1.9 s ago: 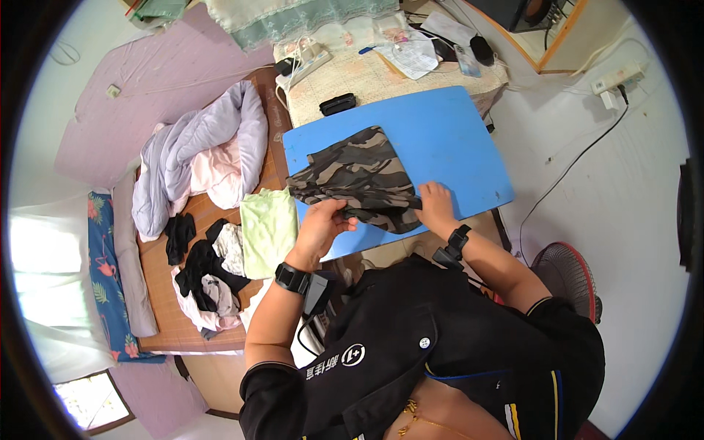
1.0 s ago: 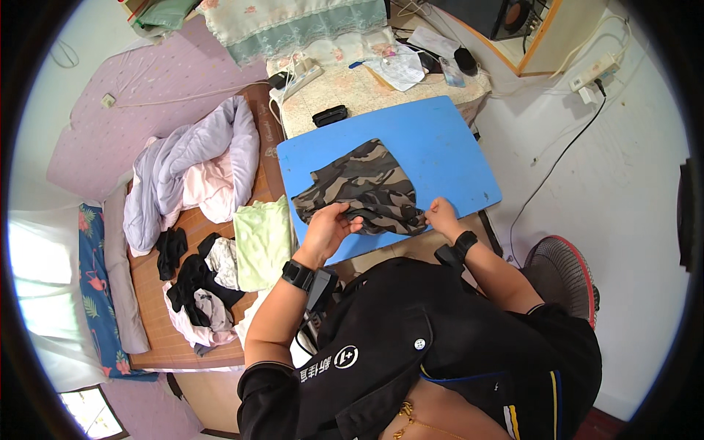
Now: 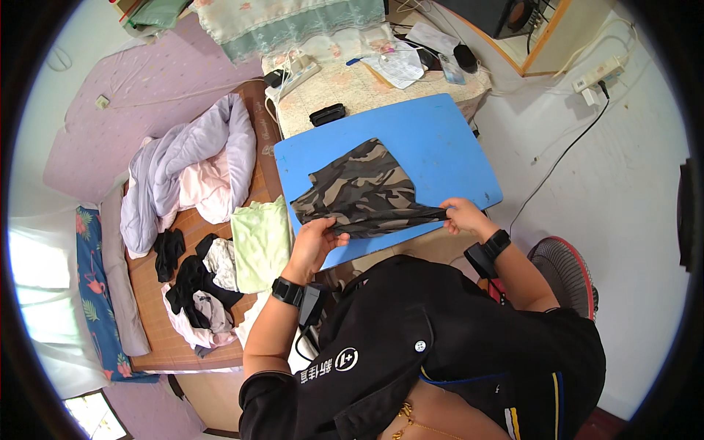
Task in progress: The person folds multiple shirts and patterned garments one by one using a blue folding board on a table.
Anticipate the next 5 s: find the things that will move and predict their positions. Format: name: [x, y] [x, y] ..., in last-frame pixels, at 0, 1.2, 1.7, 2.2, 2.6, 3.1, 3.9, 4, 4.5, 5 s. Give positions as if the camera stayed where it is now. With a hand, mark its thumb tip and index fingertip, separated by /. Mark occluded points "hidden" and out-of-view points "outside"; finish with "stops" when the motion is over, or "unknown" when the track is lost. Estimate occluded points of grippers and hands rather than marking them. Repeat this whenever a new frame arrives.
camouflage shirt: [361, 192] [406, 80] [408, 141] [379, 184] [383, 185] [369, 185] [234, 248] [256, 247] [254, 254] [260, 254]
left hand: [329, 218]/[339, 221] [317, 26]/[315, 28] [329, 165]/[330, 163] [306, 195]/[299, 197] [343, 216]/[342, 225] [325, 218]/[320, 222] [258, 299]/[259, 302] [277, 292]/[278, 295] [259, 287]/[246, 294] [251, 287]/[245, 290]
right hand: [447, 213]/[441, 213] [466, 46]/[469, 40] [428, 196]/[438, 186] [406, 170]/[407, 167] [436, 162]/[443, 160] [403, 154]/[400, 153] [238, 194]/[232, 187] [261, 199]/[254, 188] [269, 222]/[260, 212] [269, 208]/[270, 202]

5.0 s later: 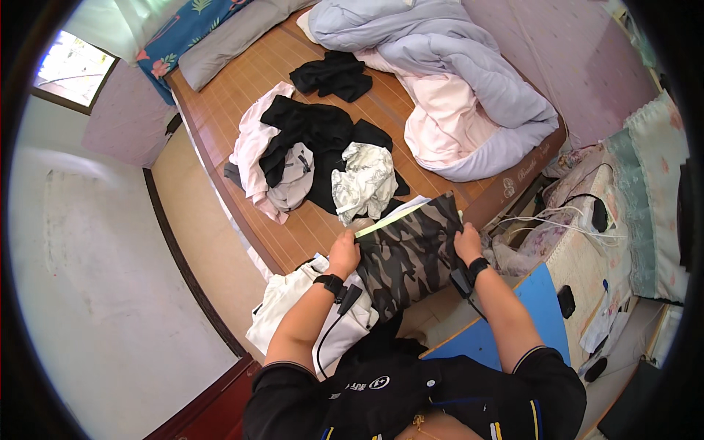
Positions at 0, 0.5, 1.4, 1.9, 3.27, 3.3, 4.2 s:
white printed GRUNGE T-shirt: [364, 181] [365, 177] [539, 249] [562, 399] [528, 389] [529, 393] outside
left hand: [358, 247]/[351, 238] [377, 211]/[370, 202] [605, 279]/[614, 253] [615, 397]/[616, 393] [541, 356]/[539, 349] [547, 356]/[544, 349] [533, 416]/[533, 409]
right hand: [458, 232]/[465, 230] [437, 246]/[443, 234] [485, 258]/[522, 221] [580, 390]/[585, 383] [531, 413]/[530, 412] [532, 414]/[532, 414] outside

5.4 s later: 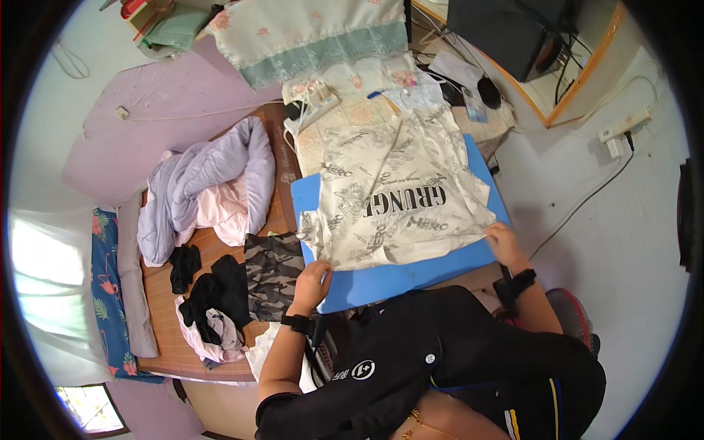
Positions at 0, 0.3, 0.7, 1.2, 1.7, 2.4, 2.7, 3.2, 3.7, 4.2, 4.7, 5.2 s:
white printed GRUNGE T-shirt: [394, 192] [396, 208] [395, 207] [399, 209] [402, 207] [396, 213] [396, 211] [398, 215] [389, 212] [389, 214] [385, 208] [378, 182]
left hand: [329, 274]/[328, 270] [337, 293]/[333, 289] [296, 251]/[295, 259] [292, 248]/[295, 257] [296, 250]/[296, 255] [339, 268]/[334, 260] [331, 278]/[322, 278] [327, 245]/[318, 252] [307, 206]/[300, 209] [307, 174]/[296, 175] [283, 162]/[285, 163] [276, 163]/[278, 160]
right hand: [488, 237]/[487, 234] [478, 264]/[480, 262] [480, 213]/[496, 204] [511, 232]/[518, 233] [527, 217]/[521, 221] [464, 243]/[466, 239] [477, 249]/[483, 243] [487, 222]/[491, 212] [460, 209]/[464, 196] [450, 137]/[456, 133] [443, 116]/[448, 119] [459, 106]/[456, 103]

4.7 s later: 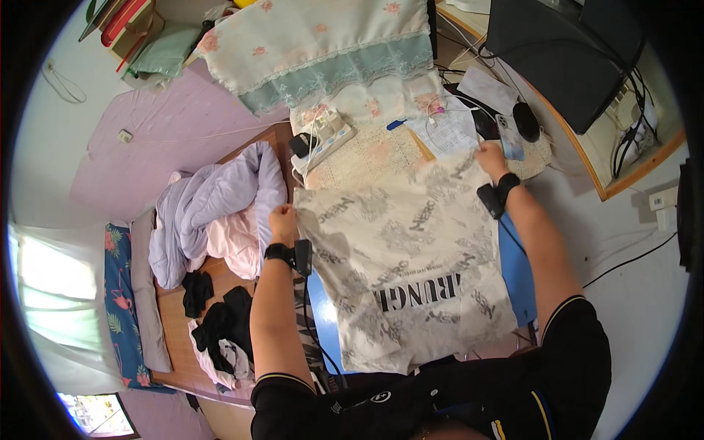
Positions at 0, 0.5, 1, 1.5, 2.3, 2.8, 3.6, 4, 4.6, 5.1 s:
white printed GRUNGE T-shirt: [404, 264] [396, 256] [402, 280] [407, 290] [410, 294] [411, 296] [416, 292] [414, 308] [387, 338] [349, 279]
left hand: [290, 207]/[293, 207] [276, 228]/[278, 223] [328, 325]/[330, 318] [313, 337]/[318, 335] [325, 340]/[320, 342] [389, 334]/[376, 295] [398, 261]/[394, 252] [406, 306]/[397, 302] [382, 362]/[373, 361] [292, 314]/[285, 308]
right hand: [475, 152]/[480, 154] [500, 155]/[495, 149] [500, 281]/[497, 276] [525, 278]/[522, 278] [517, 293]/[515, 294] [455, 329]/[458, 318] [480, 236]/[476, 221] [455, 234]/[449, 231] [371, 283]/[372, 285] [397, 214]/[396, 210]

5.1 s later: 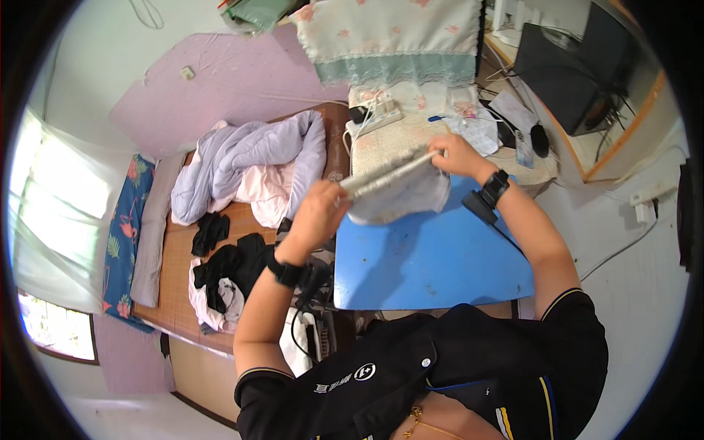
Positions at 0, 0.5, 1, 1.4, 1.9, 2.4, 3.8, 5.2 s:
white printed GRUNGE T-shirt: [396, 189] [434, 223] [432, 256] [429, 257] [429, 258] [425, 258] [411, 246] [312, 250]
left hand: [346, 204]/[343, 196] [387, 259]/[395, 253] [384, 299]/[387, 296] [396, 230]/[391, 223] [396, 211]/[400, 214] [393, 213]/[384, 222] [356, 239]/[344, 237] [292, 271]/[291, 274]
right hand: [437, 156]/[436, 155] [470, 263]/[471, 260] [467, 313]/[468, 305] [434, 261]/[436, 261] [432, 264]/[432, 262] [458, 237]/[460, 238] [442, 281]/[445, 281] [335, 224]/[335, 219]

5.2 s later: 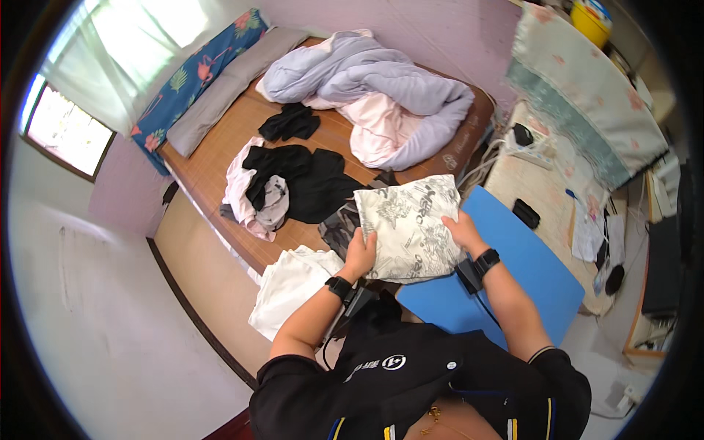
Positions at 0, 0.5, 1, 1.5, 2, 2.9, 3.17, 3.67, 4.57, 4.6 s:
white printed GRUNGE T-shirt: [410, 228] [367, 227] stops
black shorts: [322, 187] [322, 187] [322, 187] [319, 189] [307, 178] [506, 277] [509, 291] [521, 292] [513, 318] [511, 317]
left hand: [375, 234]/[370, 233] [352, 256]/[339, 245] [310, 216]/[308, 217] [323, 212]/[311, 197] [313, 174]/[309, 176] [477, 246]/[478, 238] [482, 292]/[480, 273] [488, 299]/[498, 274] [533, 286]/[532, 278] [538, 283]/[537, 277]
right hand: [444, 218]/[445, 212] [396, 228]/[401, 212] [365, 215]/[367, 214] [363, 206]/[362, 207] [350, 194]/[350, 191] [544, 285]/[536, 274] [534, 322]/[528, 319] [525, 320]/[538, 313] [531, 321]/[527, 314] [533, 321]/[529, 312]

